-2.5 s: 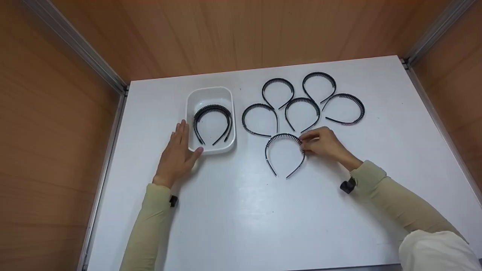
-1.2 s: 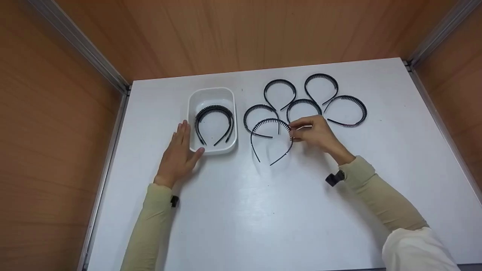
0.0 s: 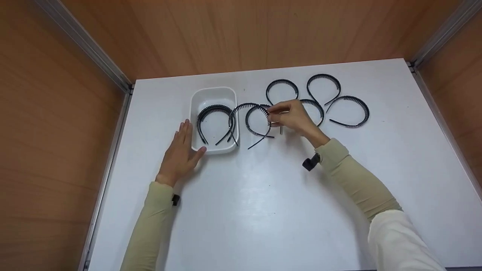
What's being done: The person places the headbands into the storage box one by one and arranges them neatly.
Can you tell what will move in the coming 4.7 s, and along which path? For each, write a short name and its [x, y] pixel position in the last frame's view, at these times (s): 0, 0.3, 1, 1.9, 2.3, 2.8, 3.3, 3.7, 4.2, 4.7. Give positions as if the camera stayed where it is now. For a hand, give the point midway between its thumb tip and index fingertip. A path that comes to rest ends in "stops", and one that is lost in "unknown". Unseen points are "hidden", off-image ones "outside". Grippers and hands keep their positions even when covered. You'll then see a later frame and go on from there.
black toothed headband: [249, 105] [242, 102] [227, 96] [218, 97] [215, 100] [214, 102] [214, 103] stops
right hand: [264, 115] [258, 113] [243, 106] [231, 104] [227, 106] [224, 108] [223, 108] [226, 111] [224, 112] [222, 109]

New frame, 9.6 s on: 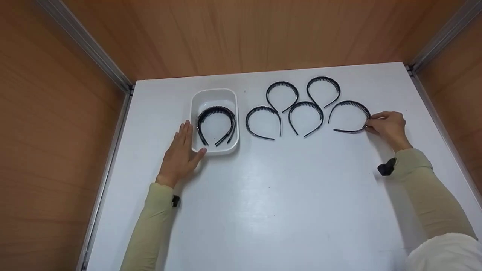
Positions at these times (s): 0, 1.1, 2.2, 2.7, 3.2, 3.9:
black toothed headband: [355, 103] [354, 103] [328, 94] [317, 93] [306, 93] [292, 92]
right hand: [365, 121] [366, 117] [343, 105] [332, 103] [321, 102] [306, 101]

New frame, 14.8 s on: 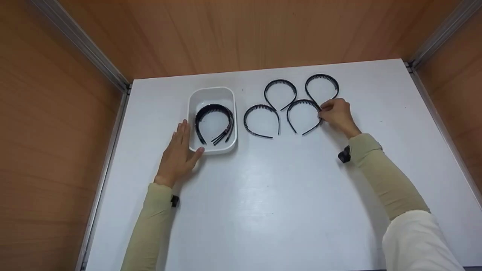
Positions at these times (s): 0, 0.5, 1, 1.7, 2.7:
black toothed headband: [304, 101] [304, 102] [305, 103] [301, 98] [285, 90]
right hand: [316, 112] [316, 113] [317, 113] [315, 108] [298, 101]

